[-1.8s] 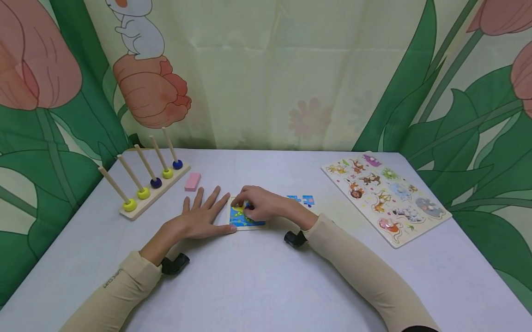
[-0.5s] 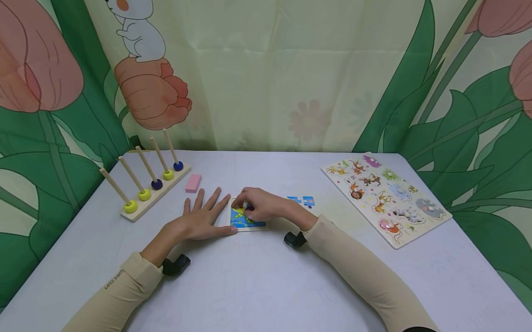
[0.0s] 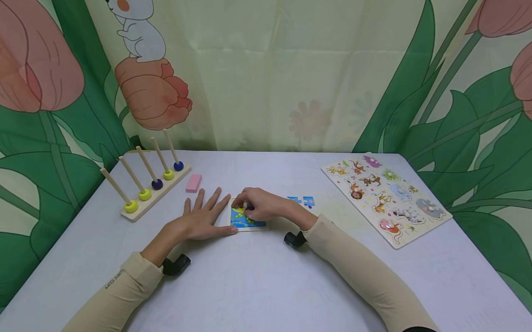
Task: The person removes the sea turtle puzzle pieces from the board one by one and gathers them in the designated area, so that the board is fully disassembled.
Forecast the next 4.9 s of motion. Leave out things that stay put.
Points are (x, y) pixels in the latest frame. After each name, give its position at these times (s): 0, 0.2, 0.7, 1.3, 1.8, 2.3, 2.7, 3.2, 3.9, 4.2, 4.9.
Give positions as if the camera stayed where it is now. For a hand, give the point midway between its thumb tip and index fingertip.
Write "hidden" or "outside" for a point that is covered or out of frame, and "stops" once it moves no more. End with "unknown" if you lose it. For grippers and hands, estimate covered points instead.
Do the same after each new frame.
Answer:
yellow and blue puzzle piece: (238, 212) (238, 212) (238, 212) (238, 212) (238, 212) (238, 210) (247, 209) (264, 209) (279, 213) stops
right hand: (241, 211) (241, 211) (241, 211) (239, 213) (238, 214) (240, 211) (248, 210) (265, 211) (280, 215) stops

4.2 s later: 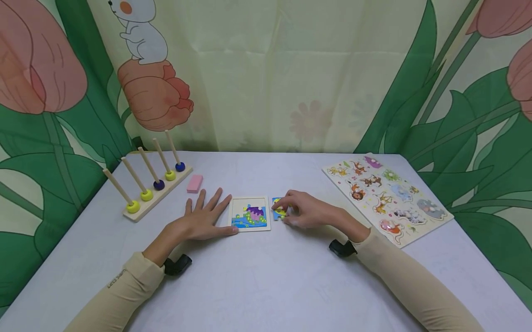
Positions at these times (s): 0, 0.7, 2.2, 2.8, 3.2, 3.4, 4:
right hand: (281, 217) (282, 218) (269, 214) (257, 211) stops

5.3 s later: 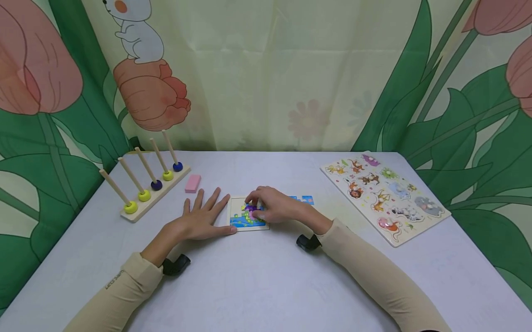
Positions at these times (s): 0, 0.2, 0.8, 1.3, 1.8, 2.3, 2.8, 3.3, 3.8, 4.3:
purple and green puzzle piece: (249, 211) (249, 211) (249, 211) (251, 211) (262, 209) (278, 211) (291, 212) stops
right hand: (251, 210) (251, 211) (251, 211) (252, 211) (264, 211) (281, 213) (296, 214) stops

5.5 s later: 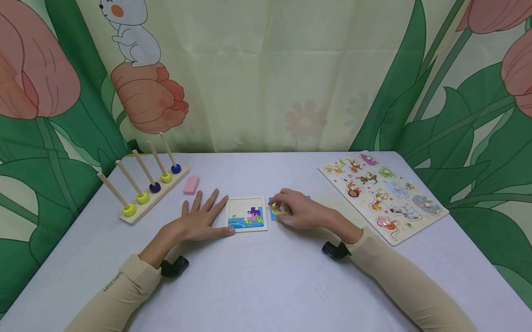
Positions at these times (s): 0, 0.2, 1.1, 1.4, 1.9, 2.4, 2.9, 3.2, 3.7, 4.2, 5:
purple, pink and blue puzzle piece: (256, 212) (256, 212) (256, 212) (256, 212) (256, 212) (256, 213) (255, 212) (255, 213) (255, 212) (263, 211) (295, 210)
right hand: (276, 213) (270, 212) (256, 216) (256, 216) (256, 216) (256, 215) (257, 214) (257, 214) (258, 214) (266, 212) (298, 213)

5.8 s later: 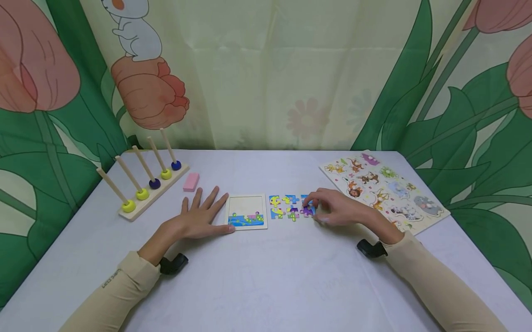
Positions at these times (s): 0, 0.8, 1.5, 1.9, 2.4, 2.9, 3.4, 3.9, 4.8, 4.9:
right hand: (313, 213) (312, 213) (300, 210) (285, 212) (267, 215) (248, 216) (240, 219) stops

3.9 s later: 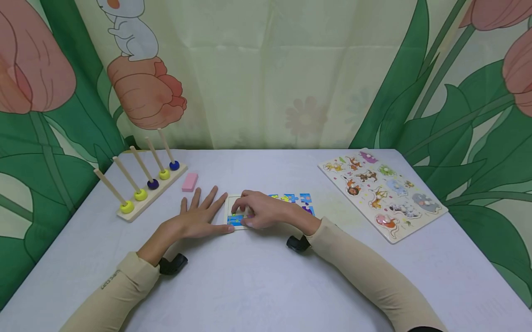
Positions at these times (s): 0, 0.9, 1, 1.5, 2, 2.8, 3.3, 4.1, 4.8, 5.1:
blue corner puzzle piece: (234, 220) (235, 220) (235, 220) (235, 220) (234, 220) (235, 220) (236, 220) (256, 220) (275, 225) (278, 227)
right hand: (239, 220) (239, 219) (240, 219) (239, 219) (239, 219) (239, 222) (240, 221) (260, 222) (280, 225) (283, 227)

